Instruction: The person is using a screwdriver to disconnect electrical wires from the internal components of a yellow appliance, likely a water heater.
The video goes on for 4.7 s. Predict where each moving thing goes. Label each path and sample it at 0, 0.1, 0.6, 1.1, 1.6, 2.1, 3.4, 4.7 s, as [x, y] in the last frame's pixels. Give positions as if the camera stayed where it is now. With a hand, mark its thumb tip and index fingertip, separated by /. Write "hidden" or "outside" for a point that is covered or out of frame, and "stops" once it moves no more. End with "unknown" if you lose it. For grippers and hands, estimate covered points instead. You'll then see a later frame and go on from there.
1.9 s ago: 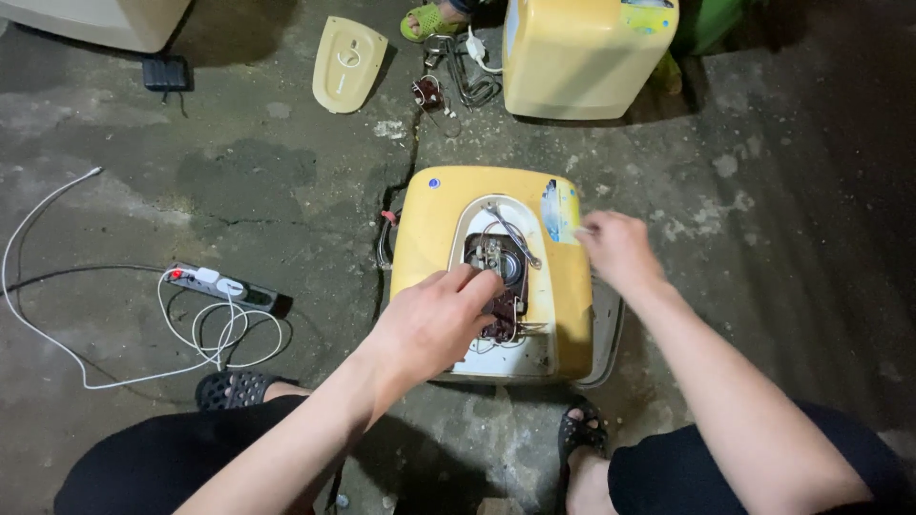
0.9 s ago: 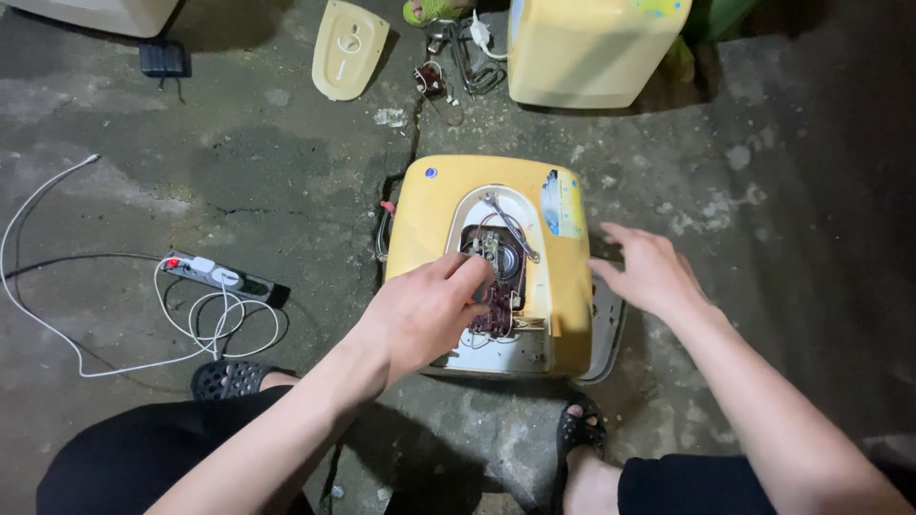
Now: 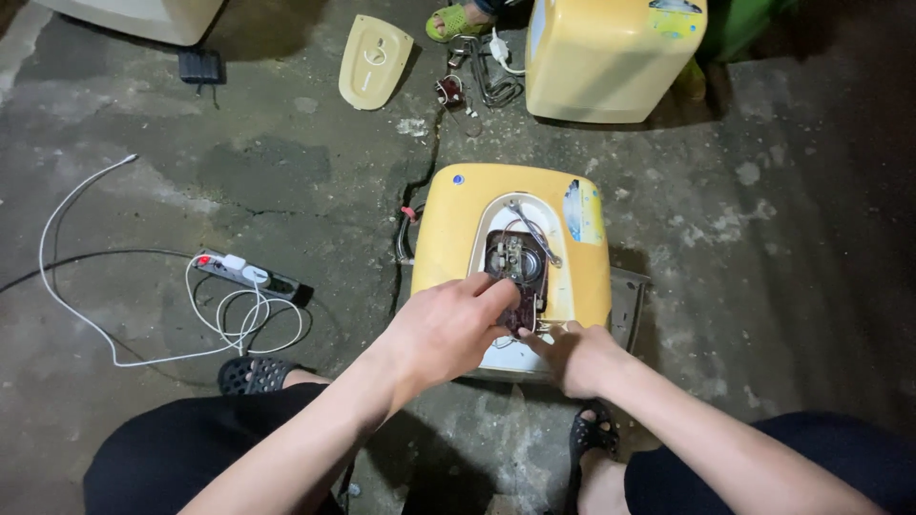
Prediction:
left hand: [499, 330]/[499, 309] [500, 334]/[502, 310] [504, 340]/[510, 315] [513, 335]/[509, 316] [518, 332]/[519, 312] [540, 310]/[552, 287] [540, 312]/[554, 275] [540, 305]/[571, 273]
right hand: [554, 378]/[528, 333] [553, 379]/[529, 335] [523, 341]/[517, 324] [507, 341]/[510, 347] [514, 331]/[510, 344] [531, 331]/[525, 330] [523, 326]/[516, 330] [515, 325]/[525, 333]

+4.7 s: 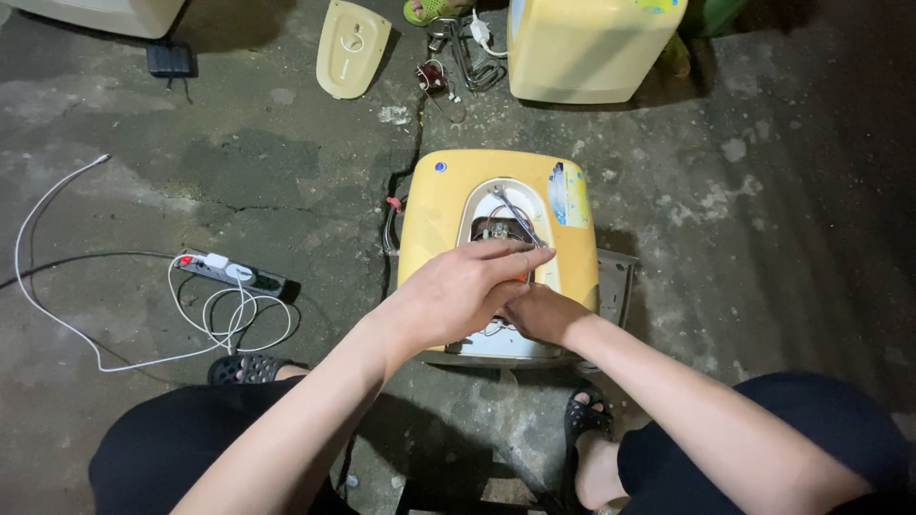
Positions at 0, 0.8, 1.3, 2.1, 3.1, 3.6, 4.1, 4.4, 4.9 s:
orange and black screwdriver: [524, 279] [509, 287] [511, 266] [515, 279] [515, 293] [516, 293] [517, 291] [511, 290] [507, 282]
left hand: [520, 287]/[550, 254] [516, 305]/[539, 273] [502, 281]/[526, 253] [515, 296]/[533, 258] [519, 312]/[543, 273] [517, 310]/[537, 283] [523, 310]/[539, 279] [515, 307]/[533, 284] [506, 298]/[526, 269]
right hand: [502, 312]/[512, 319] [516, 298]/[514, 283] [496, 305]/[506, 250] [501, 302]/[497, 274] [502, 321]/[505, 297] [520, 317]/[487, 297] [520, 318]/[520, 305] [507, 314]/[513, 304] [485, 313]/[489, 274]

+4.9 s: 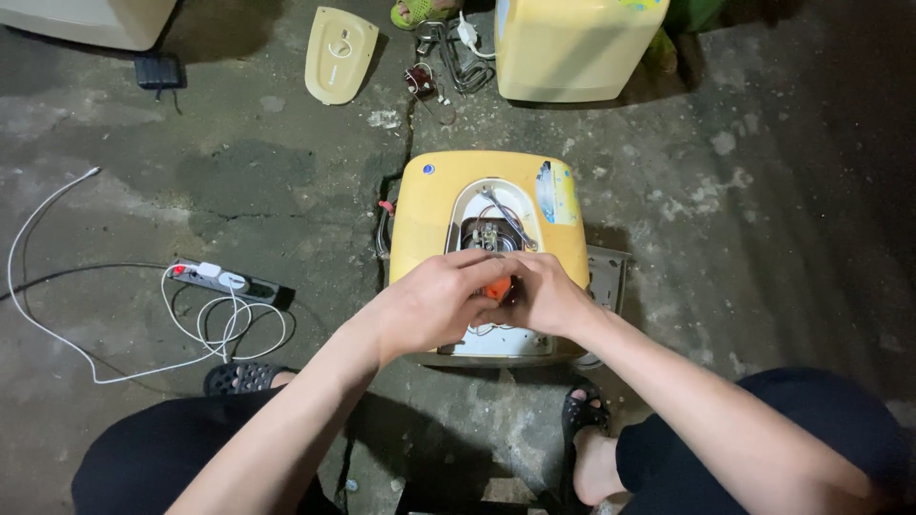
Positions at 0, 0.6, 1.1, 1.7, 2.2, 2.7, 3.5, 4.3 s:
left hand: [496, 305]/[515, 275] [503, 299]/[486, 262] [510, 319]/[519, 308] [513, 304]/[504, 289] [507, 310]/[505, 292] [495, 319]/[507, 274] [513, 306]/[511, 289] [508, 305]/[476, 268]
right hand: [478, 320]/[480, 280] [485, 309]/[495, 290] [502, 308]/[497, 296] [512, 374]/[499, 348] [494, 319]/[512, 303] [485, 318]/[491, 310] [485, 340]/[488, 308] [495, 312]/[497, 290]

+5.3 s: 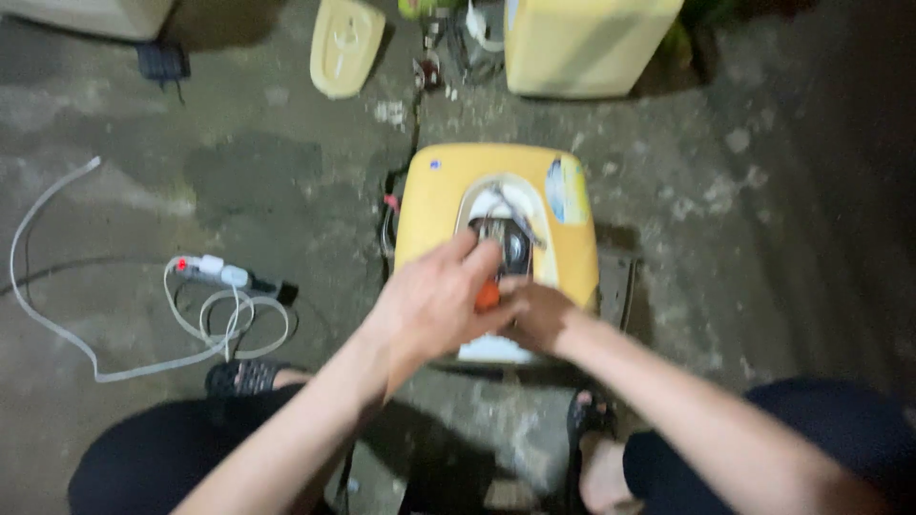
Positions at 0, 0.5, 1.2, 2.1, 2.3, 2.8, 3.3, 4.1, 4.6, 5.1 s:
orange and black screwdriver: [487, 296] hidden hidden [486, 291] hidden hidden hidden [468, 289] [443, 271] [432, 262]
left hand: [510, 307]/[488, 271] [523, 315]/[499, 303] [501, 325]/[506, 300] [494, 312]/[487, 272] [478, 324]/[507, 281] [501, 310]/[503, 285] [473, 318]/[494, 284] [496, 296]/[451, 283] [460, 245]/[418, 253] [446, 228]/[406, 244]
right hand: [496, 328]/[486, 317] [482, 338]/[475, 298] [472, 335]/[469, 295] [496, 327]/[494, 329] [483, 331]/[485, 327] [482, 340]/[485, 309] [502, 297]/[479, 261] [519, 325]/[506, 288] [511, 321]/[501, 287] [512, 321]/[499, 283]

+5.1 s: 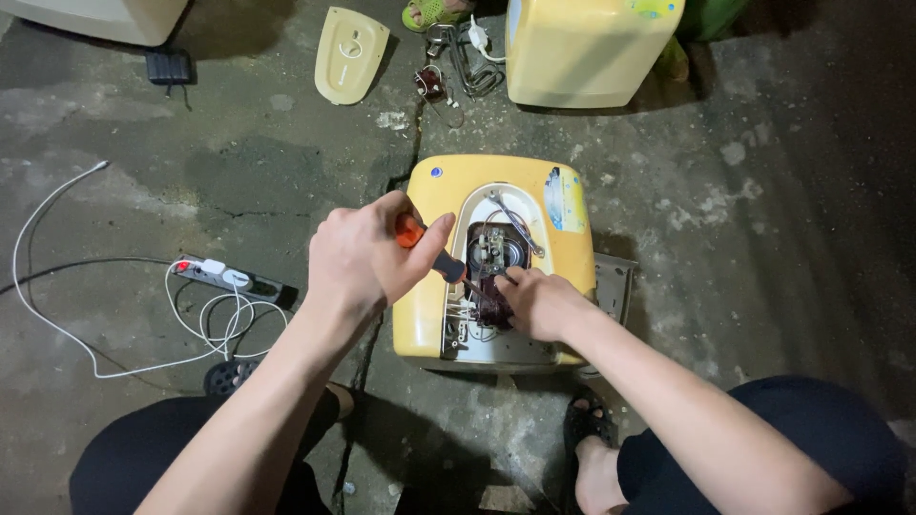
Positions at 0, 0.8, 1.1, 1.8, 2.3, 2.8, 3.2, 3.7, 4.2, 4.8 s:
orange and black screwdriver: [435, 255] [426, 252] [427, 250] [430, 249] [427, 256] [433, 267] [454, 277] [461, 276] [471, 289] [510, 311]
left hand: [450, 221]/[409, 237] [428, 215]/[398, 232] [427, 211]/[400, 228] [428, 211]/[401, 227] [433, 218]/[401, 237] [447, 237]/[406, 249] [473, 263]/[440, 261] [477, 286]/[454, 262] [486, 303]/[465, 273] [501, 335]/[531, 282]
right hand: [513, 318]/[501, 280] [507, 326]/[497, 286] [493, 313]/[493, 303] [498, 304]/[500, 300] [526, 339]/[494, 318] [525, 354]/[509, 333] [524, 345]/[497, 322] [516, 337]/[499, 318] [501, 318]/[496, 309] [495, 321]/[495, 305]

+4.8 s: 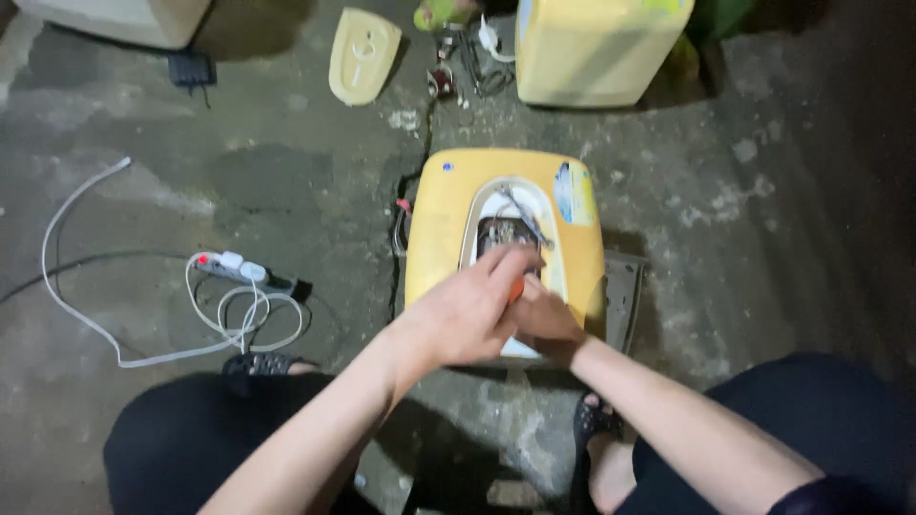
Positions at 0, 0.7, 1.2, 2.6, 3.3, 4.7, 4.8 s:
orange and black screwdriver: [515, 289] hidden hidden [516, 255] [510, 269] stops
left hand: [507, 312]/[536, 260] [517, 291]/[535, 267] [511, 286]/[524, 245] [502, 279]/[517, 246] [482, 286]/[521, 251] [483, 292]/[518, 249] [490, 290]/[520, 249]
right hand: [502, 307]/[502, 292] [494, 295]/[495, 279] [514, 283]/[518, 269] [495, 287]/[514, 259] [505, 303]/[520, 297] [508, 307]/[507, 301] [507, 306]/[498, 299]

